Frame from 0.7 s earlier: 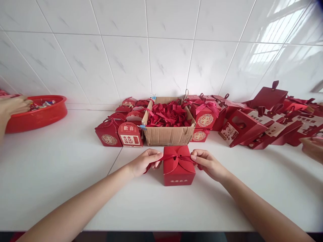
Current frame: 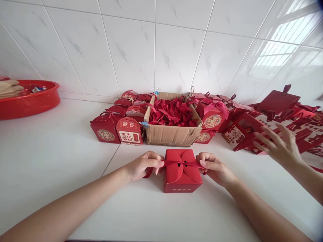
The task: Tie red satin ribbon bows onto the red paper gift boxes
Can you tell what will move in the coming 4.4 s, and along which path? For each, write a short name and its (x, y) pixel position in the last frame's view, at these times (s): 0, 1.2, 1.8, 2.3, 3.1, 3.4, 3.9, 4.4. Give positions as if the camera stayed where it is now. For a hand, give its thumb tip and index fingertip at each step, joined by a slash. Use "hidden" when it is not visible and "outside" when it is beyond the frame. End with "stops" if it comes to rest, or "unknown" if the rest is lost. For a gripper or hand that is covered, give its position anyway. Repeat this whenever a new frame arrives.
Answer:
red square paper gift box: (182, 172) (182, 179) (182, 178) (181, 174) (184, 170) (184, 175) (181, 171) (181, 174)
red satin ribbon: (181, 163) (200, 152) (192, 148) (190, 156) (188, 152) (198, 157) (189, 148) (188, 152)
left hand: (164, 165)/(155, 175) (195, 149)/(193, 154) (188, 144)/(178, 152) (175, 161)/(156, 163) (185, 153)/(172, 157) (203, 159)/(201, 166) (192, 125)/(201, 135) (195, 156)/(188, 151)
right hand: (200, 162)/(205, 168) (206, 162)/(202, 158) (188, 152)/(184, 154) (195, 155)/(190, 159) (194, 152)/(191, 157) (190, 158)/(190, 165) (188, 156)/(192, 168) (191, 157)/(191, 168)

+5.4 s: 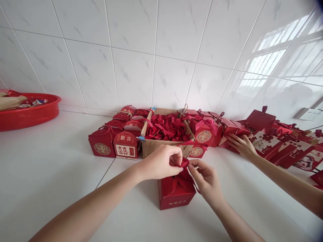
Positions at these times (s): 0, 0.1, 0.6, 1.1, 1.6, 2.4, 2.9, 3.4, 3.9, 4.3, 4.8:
red square paper gift box: (176, 190) (176, 189) (176, 190) (175, 190) (175, 190) (176, 190) (176, 192) (174, 202) stops
red satin ribbon: (184, 164) (184, 164) (182, 164) (182, 165) (181, 167) (180, 168) (182, 168) (180, 182) (180, 183) (179, 184) (171, 189)
left hand: (184, 169)/(179, 167) (184, 170)/(179, 167) (182, 167)/(180, 159) (184, 169)/(182, 156) (185, 169)/(184, 153) (182, 167)/(189, 149) (182, 177)/(176, 181) (172, 181)/(176, 183) (172, 180)/(178, 181) (173, 180)/(178, 183) (166, 177)/(169, 180)
right hand: (188, 165)/(186, 168) (188, 165)/(186, 167) (186, 170)/(183, 164) (182, 176)/(184, 171) (182, 176)/(186, 175) (182, 171)/(181, 185) (184, 170)/(183, 183) (191, 179)/(184, 166) (208, 178)/(206, 205) (186, 181)/(181, 174) (194, 185)/(174, 187)

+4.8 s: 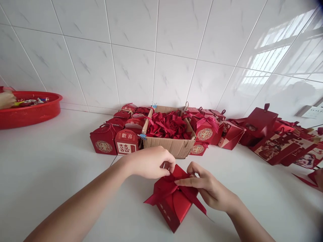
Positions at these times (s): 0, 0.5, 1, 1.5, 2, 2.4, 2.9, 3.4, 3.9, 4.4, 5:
red satin ribbon: (173, 185) (177, 184) (172, 189) (176, 185) (177, 183) (177, 183) (179, 186) (181, 185) (180, 184) (180, 183) (178, 179)
left hand: (168, 173)/(170, 176) (173, 174)/(172, 176) (173, 181)/(166, 178) (176, 179)/(168, 174) (171, 178)/(159, 175) (186, 171)/(183, 173) (190, 184)/(182, 184) (178, 184)/(170, 178) (179, 183)/(167, 175) (171, 174)/(161, 172) (180, 168)/(166, 164)
right hand: (195, 182)/(175, 183) (190, 182)/(180, 171) (195, 185)/(176, 189) (194, 182)/(180, 181) (195, 178)/(189, 179) (193, 177)/(189, 177) (195, 172)/(193, 170) (199, 169)/(196, 167) (189, 178)/(191, 179) (188, 183)/(197, 186) (191, 170)/(193, 173)

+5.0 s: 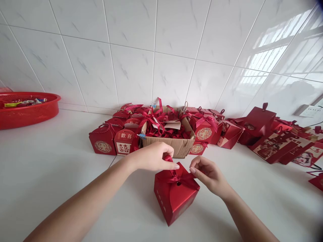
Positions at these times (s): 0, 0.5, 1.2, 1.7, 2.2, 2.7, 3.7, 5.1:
red square paper gift box: (176, 194) (176, 195) (172, 176) (173, 177) (175, 176) (177, 176) (178, 176) (175, 174)
red satin ribbon: (178, 178) (184, 179) (179, 158) (182, 158) (182, 158) (183, 159) (184, 160) (169, 160)
left hand: (180, 167)/(165, 163) (189, 181)/(169, 172) (182, 151)/(171, 154) (181, 163)/(176, 161) (181, 163)/(175, 164) (183, 163)/(176, 165) (181, 163)/(177, 152) unknown
right hand: (190, 169)/(192, 172) (196, 164)/(199, 162) (198, 155)/(198, 152) (198, 157)/(196, 153) (192, 155)/(188, 158) (190, 160)/(188, 162) (197, 162)/(204, 163) (179, 156)/(177, 160)

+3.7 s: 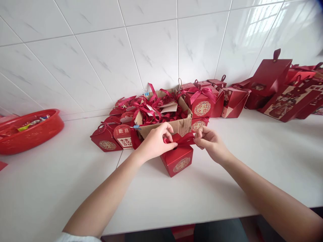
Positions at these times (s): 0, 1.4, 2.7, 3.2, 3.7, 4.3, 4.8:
red satin ribbon: (180, 141) (165, 144) (177, 143) (172, 145) (172, 144) (171, 143) (171, 142)
right hand: (194, 140)/(202, 139) (174, 139)/(173, 142) (187, 140)/(187, 142) (180, 143)/(183, 142) (175, 141)/(183, 143) (181, 142)/(192, 138) (183, 140)/(193, 138)

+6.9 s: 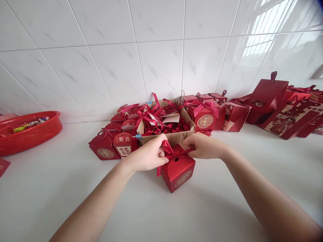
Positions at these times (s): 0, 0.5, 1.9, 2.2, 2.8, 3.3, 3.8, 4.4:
red square paper gift box: (177, 171) (175, 171) (171, 172) (171, 172) (172, 178) (177, 179) (181, 174) (179, 171)
red satin ribbon: (173, 152) (171, 152) (168, 155) (169, 156) (174, 164) (176, 169) (181, 165) (178, 161)
right hand: (193, 155)/(197, 150) (191, 155)/(187, 150) (215, 135)/(215, 132) (182, 156)/(181, 153) (190, 167)/(193, 173) (194, 166)/(198, 167) (197, 168)/(203, 169) (206, 159)/(204, 157)

